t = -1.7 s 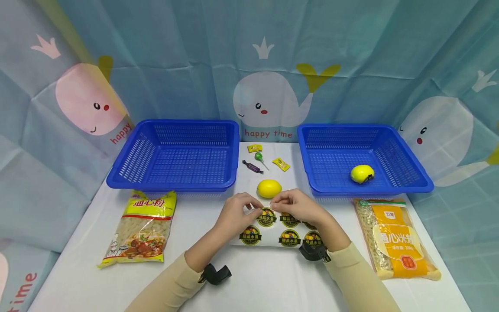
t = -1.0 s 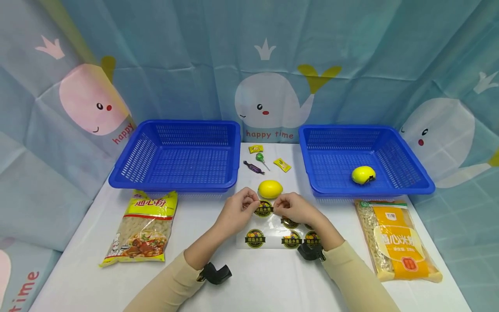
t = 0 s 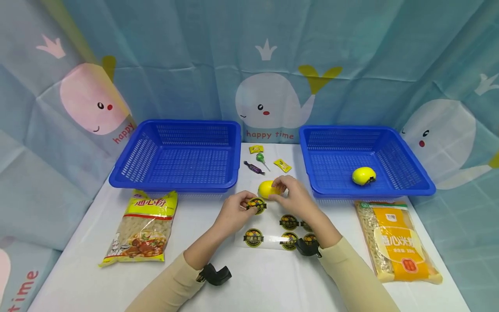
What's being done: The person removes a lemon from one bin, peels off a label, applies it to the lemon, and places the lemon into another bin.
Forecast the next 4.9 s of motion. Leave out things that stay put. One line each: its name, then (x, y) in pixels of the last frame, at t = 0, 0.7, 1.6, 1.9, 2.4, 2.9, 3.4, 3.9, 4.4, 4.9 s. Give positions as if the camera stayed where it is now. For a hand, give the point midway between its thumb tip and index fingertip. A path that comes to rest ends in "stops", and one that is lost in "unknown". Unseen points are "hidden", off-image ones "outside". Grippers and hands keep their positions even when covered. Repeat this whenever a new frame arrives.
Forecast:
yellow lemon: (268, 189) (271, 186) (267, 199) stops
round black and gold label: (257, 205) (254, 203) (255, 199) (256, 199) (259, 199) (262, 199) (263, 200) (264, 199) (265, 200) (268, 203)
right hand: (265, 195) (262, 183) (262, 190) (260, 191) (262, 193) stops

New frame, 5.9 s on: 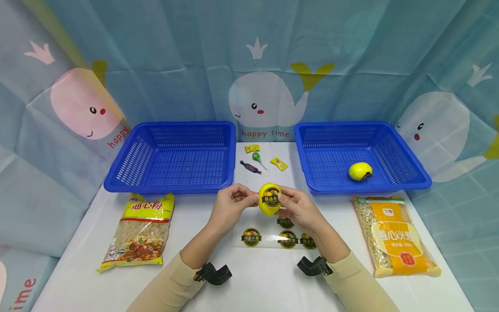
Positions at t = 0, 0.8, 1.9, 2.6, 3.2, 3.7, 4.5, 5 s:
yellow lemon: (270, 199) (267, 200) (268, 199) (269, 200) (280, 199) (300, 189) (315, 175) (341, 160)
round black and gold label: (271, 198) (267, 197) (268, 199) (269, 199) (279, 198) (299, 185) (316, 168) hidden
left hand: (252, 199) (259, 194) (261, 196) (262, 197) (272, 195) (291, 184) (309, 171) (309, 175)
right hand: (267, 193) (268, 190) (366, 159) (416, 163) (414, 171) stops

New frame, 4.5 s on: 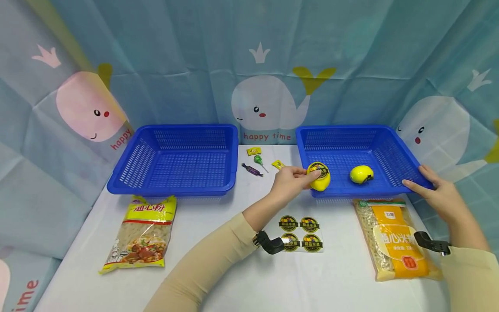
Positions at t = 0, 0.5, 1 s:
yellow lemon: (318, 177) (343, 163) (343, 163)

